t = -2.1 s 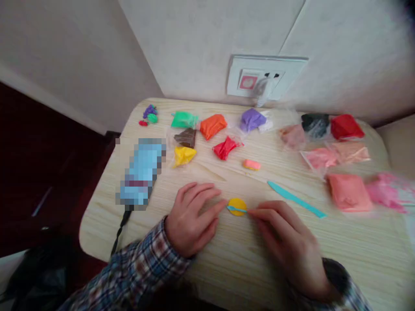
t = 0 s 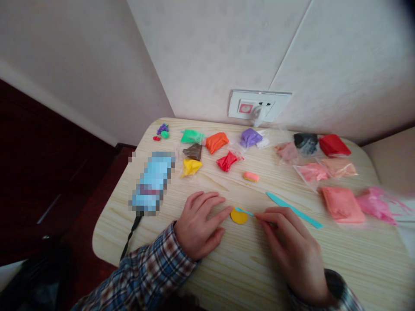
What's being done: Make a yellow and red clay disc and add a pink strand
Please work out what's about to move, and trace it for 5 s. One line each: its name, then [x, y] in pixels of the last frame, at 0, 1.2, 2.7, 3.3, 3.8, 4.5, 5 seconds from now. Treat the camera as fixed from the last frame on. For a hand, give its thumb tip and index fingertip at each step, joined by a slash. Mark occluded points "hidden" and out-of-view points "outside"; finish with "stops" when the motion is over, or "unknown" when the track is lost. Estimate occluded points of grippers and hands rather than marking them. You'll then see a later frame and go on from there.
thin teal sculpting tool: [252, 214] [267, 211] [269, 214] [268, 214] [268, 213] [268, 215] [269, 216]
left hand: [220, 228]/[233, 209] [225, 227]/[237, 208] [224, 226]/[237, 207] [225, 228]/[236, 207] [224, 227]/[238, 207] [240, 228]/[242, 204] [239, 227]/[242, 210]
right hand: [263, 222]/[256, 219] [278, 222]/[269, 217] stops

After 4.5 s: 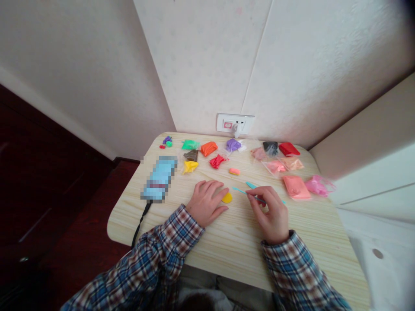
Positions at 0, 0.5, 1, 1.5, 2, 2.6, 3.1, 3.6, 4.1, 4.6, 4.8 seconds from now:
thin teal sculpting tool: [245, 193] [245, 194] [246, 192] [246, 192] [240, 195] [237, 195] [236, 194] [236, 194] [235, 194] stops
left hand: [228, 208]/[229, 191] [227, 207]/[229, 195] [228, 197]/[227, 198] [229, 203]/[229, 196] [222, 212]/[224, 198] [220, 205]/[225, 194] [218, 202]/[222, 193] [215, 197]/[220, 190] [214, 195]/[220, 188] [212, 194]/[220, 188] [211, 193]/[219, 188]
right hand: [251, 196]/[246, 195] [252, 196]/[247, 195] [251, 196]/[247, 196] [252, 196]/[248, 196] [245, 198]/[241, 199] [244, 200]/[239, 197] [243, 199]/[239, 198] [243, 198]/[239, 198] [242, 198]/[238, 198] stops

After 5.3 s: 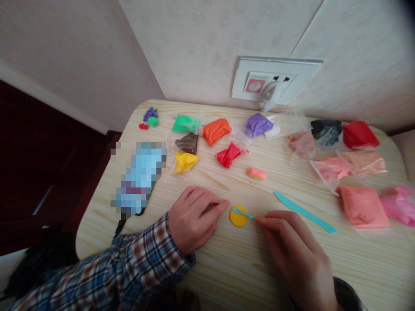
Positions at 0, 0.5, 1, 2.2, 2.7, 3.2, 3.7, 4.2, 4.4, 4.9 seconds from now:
thin teal sculpting tool: [253, 217] [251, 218] [249, 220] [248, 223] [250, 225] [250, 224] [252, 226] [253, 228] stops
left hand: [215, 211]/[230, 204] [215, 211]/[230, 203] [215, 211]/[230, 204] [215, 217]/[229, 211] [216, 215]/[230, 209] [224, 228]/[231, 215] [223, 225]/[232, 214] [223, 224]/[233, 214] [223, 224]/[233, 213] [226, 224]/[236, 212]
right hand: [266, 229]/[258, 228] [265, 230]/[255, 228] [263, 232]/[253, 228] [263, 236]/[252, 232] [265, 237]/[253, 234] [264, 236]/[254, 234] [266, 239]/[256, 236] [267, 240]/[258, 239] [268, 239]/[258, 238] [270, 240]/[261, 238]

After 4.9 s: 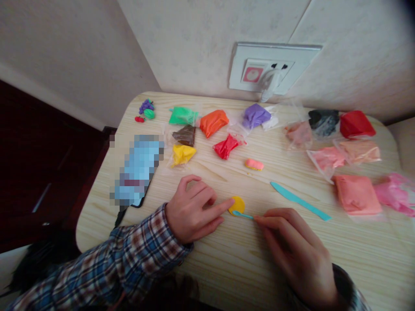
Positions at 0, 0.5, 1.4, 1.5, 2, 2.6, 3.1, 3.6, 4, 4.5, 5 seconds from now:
thin teal sculpting tool: [252, 218] [255, 215] [252, 213] [251, 211] [251, 212] [254, 210] [253, 206] [255, 206] [258, 209] [259, 212] [258, 215]
right hand: [266, 228]/[257, 226] [267, 224]/[259, 224] [266, 224]/[257, 221] [265, 222]/[256, 220] [264, 220]/[255, 220] [268, 219]/[260, 219] [265, 215]/[259, 215] [268, 216]/[262, 216] [269, 217]/[263, 218] [272, 219]/[267, 219] [271, 223]/[263, 222]

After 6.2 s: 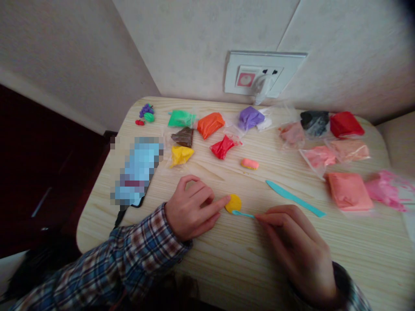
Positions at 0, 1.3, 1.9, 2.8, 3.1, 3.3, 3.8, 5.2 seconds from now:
thin teal sculpting tool: [252, 216] [248, 213] [251, 211] [255, 207] [267, 199] [266, 201] [250, 187] [250, 187]
left hand: [217, 209]/[231, 199] [217, 205]/[227, 193] [217, 205]/[227, 194] [217, 207]/[227, 194] [229, 220]/[234, 193] [234, 218]/[235, 184] [235, 205]/[234, 198] [225, 215]/[236, 202]
right hand: [266, 224]/[258, 224] [261, 219]/[253, 219] [261, 216]/[256, 217] [264, 213]/[259, 215] [276, 202]/[272, 194] [273, 203]/[272, 192] [240, 211]/[239, 191] [292, 196]/[295, 188]

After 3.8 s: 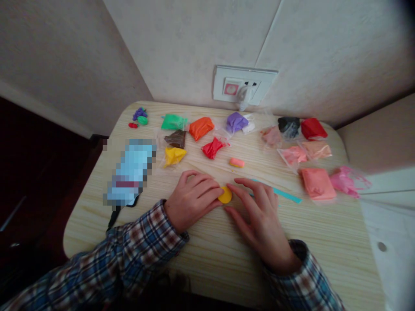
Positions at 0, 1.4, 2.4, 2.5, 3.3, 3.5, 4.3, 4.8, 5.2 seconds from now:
yellow clay disc: [225, 194] [222, 199] [225, 204] stops
teal plastic knife: [277, 191] [279, 193] [256, 200] [249, 202] [239, 202] [239, 204] [237, 203] stops
left hand: [225, 199]/[224, 193] [216, 210]/[226, 197] [214, 212]/[222, 198] [212, 208]/[219, 196] [208, 204]/[216, 191] stops
right hand: [229, 206]/[228, 187] [272, 190]/[275, 183] [255, 197]/[252, 196] [247, 200]/[244, 197] [237, 201]/[232, 197] stops

